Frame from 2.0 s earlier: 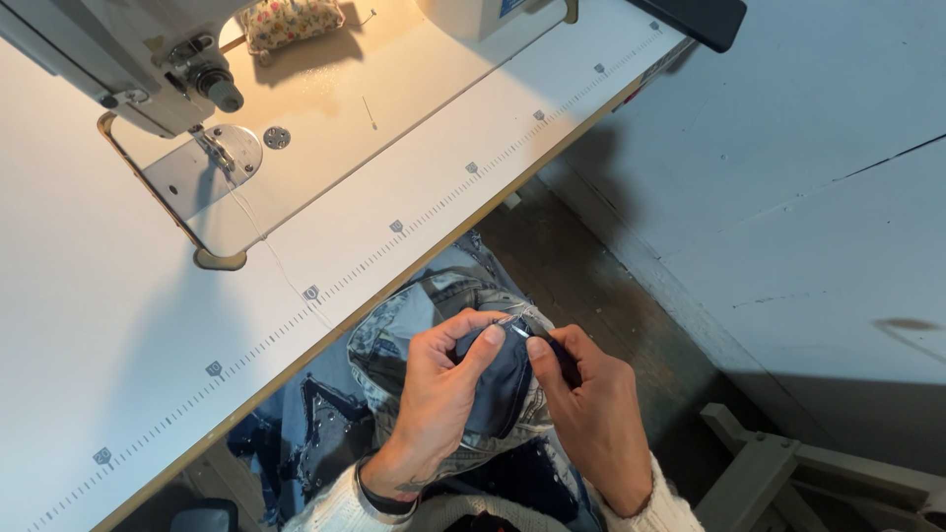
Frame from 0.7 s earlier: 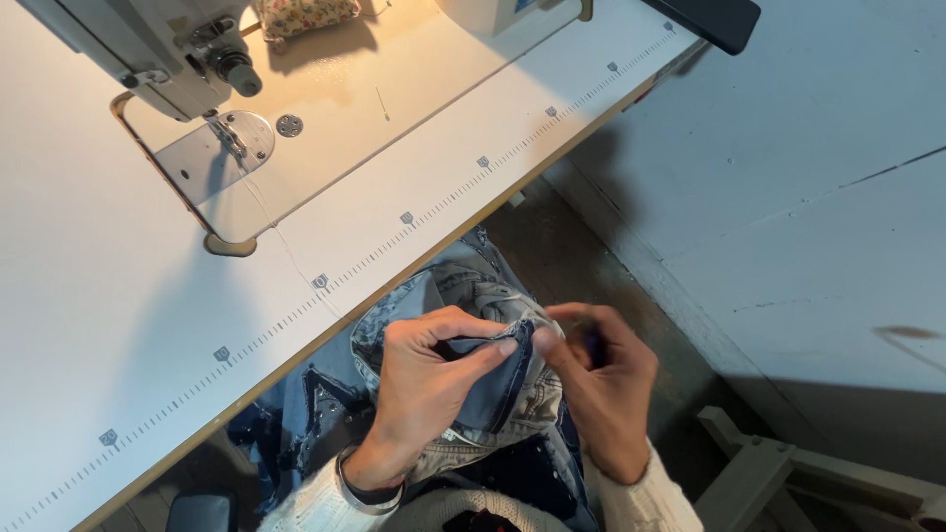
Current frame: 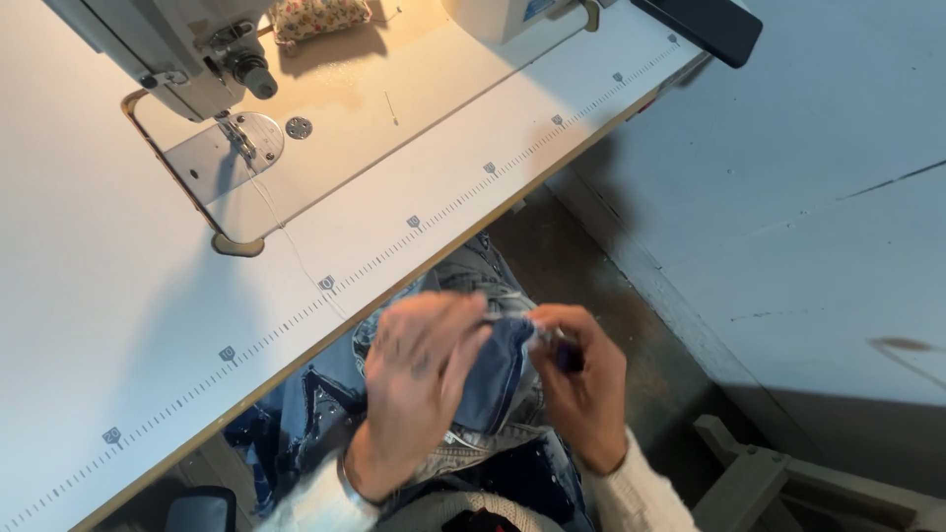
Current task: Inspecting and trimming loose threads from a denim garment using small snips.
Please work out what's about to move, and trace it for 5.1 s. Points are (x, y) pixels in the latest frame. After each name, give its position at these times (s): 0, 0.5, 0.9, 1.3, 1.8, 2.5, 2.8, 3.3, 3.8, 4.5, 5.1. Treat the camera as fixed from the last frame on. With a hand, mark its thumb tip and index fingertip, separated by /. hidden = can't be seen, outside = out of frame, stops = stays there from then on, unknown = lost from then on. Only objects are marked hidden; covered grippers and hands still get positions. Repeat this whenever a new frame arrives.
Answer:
light and dark blue denim garment: (488, 362) (475, 398) (464, 405) (492, 406) (487, 384) (487, 387) (481, 394) (480, 400) (478, 395) (488, 452) (471, 418)
small purple thread snips: (563, 349) (669, 386) (617, 425) (618, 433) (596, 415) (590, 422) (599, 433) (606, 424) (605, 418) (575, 396) (567, 400)
left hand: (489, 334)/(483, 299) (481, 369)/(482, 354) (534, 463)/(538, 437) (538, 465)/(530, 440) (533, 434)/(538, 446) (543, 443)/(529, 452) (540, 435)/(532, 453) (546, 443)/(538, 456) (549, 438)/(548, 449) (502, 406)/(494, 425) (506, 446)/(516, 434)
right hand: (524, 346)/(532, 323) (604, 363)/(613, 365) (556, 433)/(547, 415) (563, 438)/(552, 436) (541, 423)/(546, 413) (533, 432)/(540, 417) (558, 421)/(549, 426) (555, 415)/(551, 422) (561, 413)/(558, 424) (534, 393)/(538, 414) (589, 426)/(546, 379)

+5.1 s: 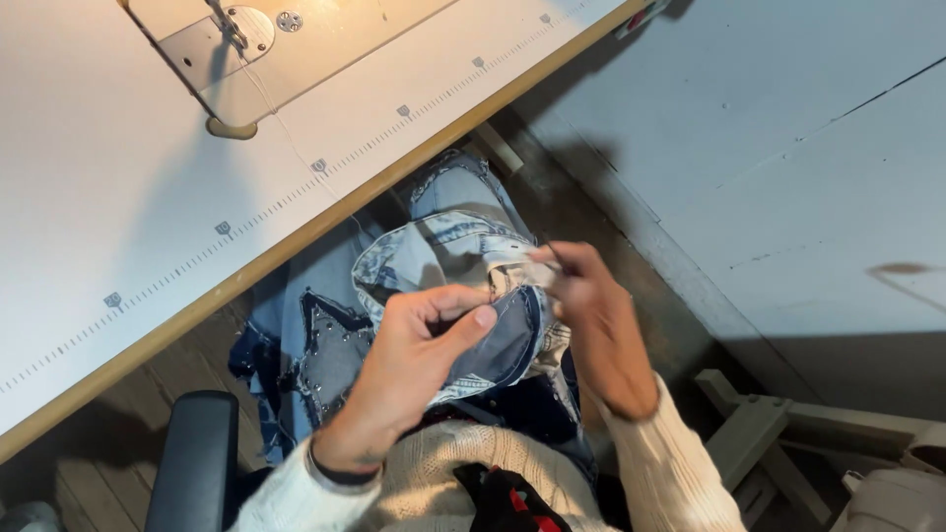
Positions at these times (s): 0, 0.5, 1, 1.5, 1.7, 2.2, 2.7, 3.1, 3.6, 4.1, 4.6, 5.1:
small purple thread snips: (553, 269) (568, 351) (566, 351) (557, 350) (556, 348) (557, 352) (557, 352) (561, 356) (563, 353) (589, 358) (570, 367) (570, 370)
left hand: (494, 312)/(505, 306) (508, 343)/(522, 327) (506, 345)/(520, 338) (498, 341)/(515, 334) (497, 341)/(514, 335) (496, 342)/(512, 332) (498, 342)/(513, 334) (509, 350)/(523, 338) (516, 345)/(533, 342) (522, 344)/(537, 341) (516, 349)/(528, 338) (516, 352)/(530, 343)
right hand: (572, 279)/(534, 261) (554, 364)/(572, 349) (551, 365)/(568, 353) (540, 361)/(538, 361) (539, 363)/(541, 359) (539, 367)/(544, 364) (541, 367)/(545, 361) (547, 369)/(557, 361) (547, 368)/(557, 363) (561, 368)/(572, 358) (545, 376)/(570, 379) (544, 380)/(572, 381)

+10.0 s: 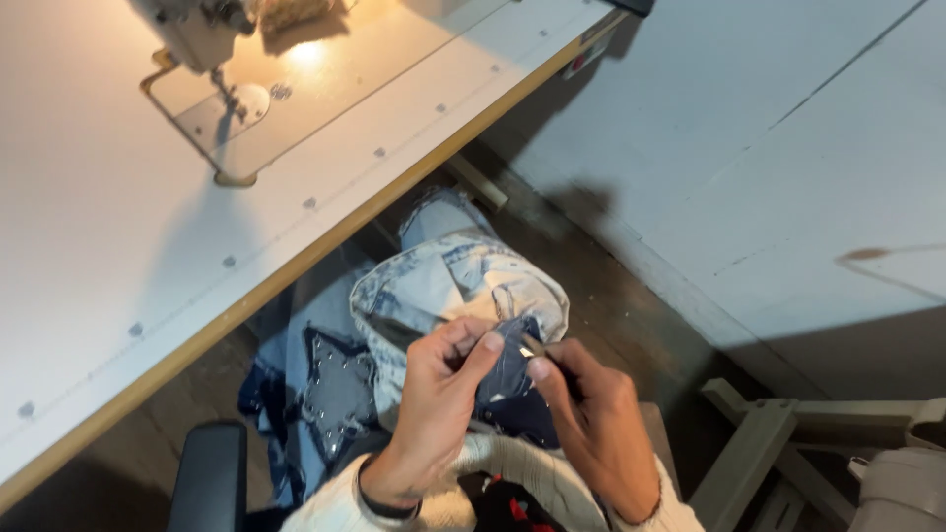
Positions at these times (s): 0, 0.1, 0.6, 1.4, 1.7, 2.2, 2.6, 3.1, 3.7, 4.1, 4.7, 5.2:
light and dark blue denim garment: (460, 306) (455, 306) (457, 306) (459, 308) (460, 312) (481, 322) (462, 321) (459, 313) (453, 317) (452, 319) (442, 324) (445, 307)
small purple thread snips: (547, 356) (549, 353) (546, 350) (552, 331) (564, 335) (551, 338) (551, 342) (535, 394) (553, 351) (557, 323) (523, 349) (545, 283)
left hand: (497, 342)/(511, 340) (496, 339)/(511, 335) (502, 343)/(515, 337) (499, 347)/(516, 347) (501, 348)/(513, 348) (479, 314)/(487, 303) (469, 351)/(459, 341) (466, 356)/(473, 363) (510, 359)/(521, 357) (512, 361)/(510, 359) (506, 352)/(517, 341) (492, 306)/(490, 322)
right hand: (537, 371)/(535, 369) (537, 365)/(550, 365) (531, 365)/(551, 362) (539, 348)/(539, 346) (538, 351)/(533, 332) (527, 351)/(510, 335) (513, 353)/(517, 341) (499, 384)/(511, 358) (558, 364)/(519, 334) (548, 353)/(531, 335) (546, 349)/(514, 338) (504, 290)/(511, 312)

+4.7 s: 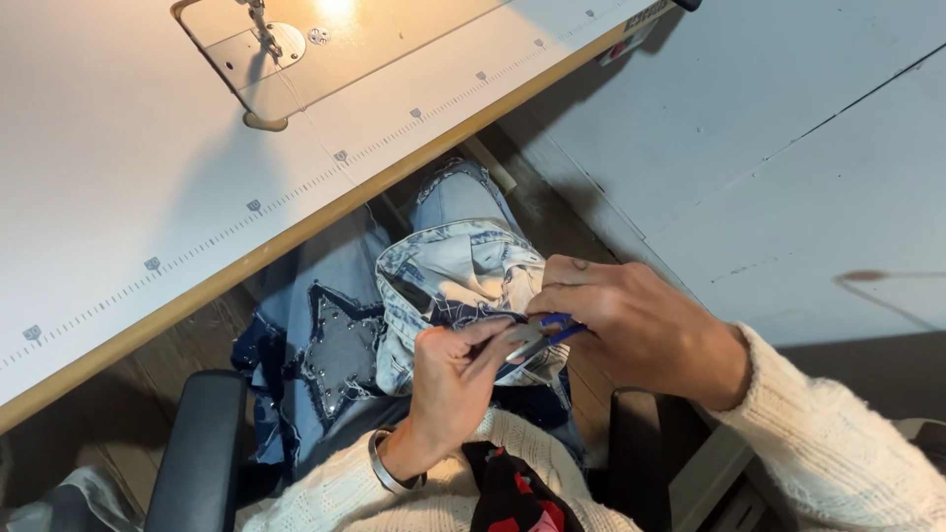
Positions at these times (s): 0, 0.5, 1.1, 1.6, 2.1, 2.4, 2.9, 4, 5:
light and dark blue denim garment: (461, 300) (469, 283) (492, 361) (487, 297) (460, 287) (472, 288) (466, 295) (430, 285) (433, 298)
small purple thread snips: (542, 334) (575, 270) (637, 299) (548, 295) (556, 324) (584, 342) (584, 342) (549, 302) (569, 354)
left hand: (522, 336)/(534, 326) (518, 287)/(512, 303) (577, 292)/(548, 295) (469, 334)/(467, 332) (492, 347)/(497, 356) (535, 351)/(536, 347) (538, 353)/(537, 351) (502, 334)/(508, 333) (528, 326)/(532, 322)
right hand: (565, 336)/(535, 321) (533, 272)/(536, 295) (584, 326)/(587, 307) (493, 308)/(488, 294) (519, 328)/(503, 318) (544, 350)/(549, 342) (556, 347)/(545, 339) (524, 324)/(508, 315) (567, 362)/(585, 340)

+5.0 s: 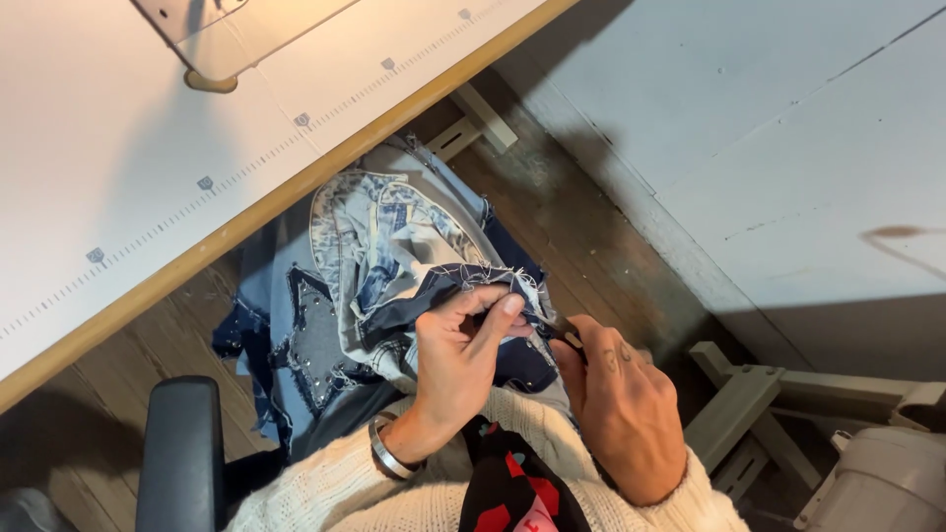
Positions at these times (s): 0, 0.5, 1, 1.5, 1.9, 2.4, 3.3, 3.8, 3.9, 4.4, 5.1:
small purple thread snips: (562, 335) (551, 313) (546, 304) (578, 251) (542, 294) (561, 285) (559, 307) (550, 308) (549, 309) (544, 305) (561, 299)
right hand: (560, 343)/(579, 320) (564, 325)/(580, 311) (576, 316)/(588, 303) (597, 269)/(601, 279) (529, 321)/(518, 307) (537, 294)/(526, 304) (625, 312)/(586, 291) (622, 298)/(608, 293) (620, 299)/(605, 295) (606, 311)/(609, 309) (547, 323)/(534, 305)

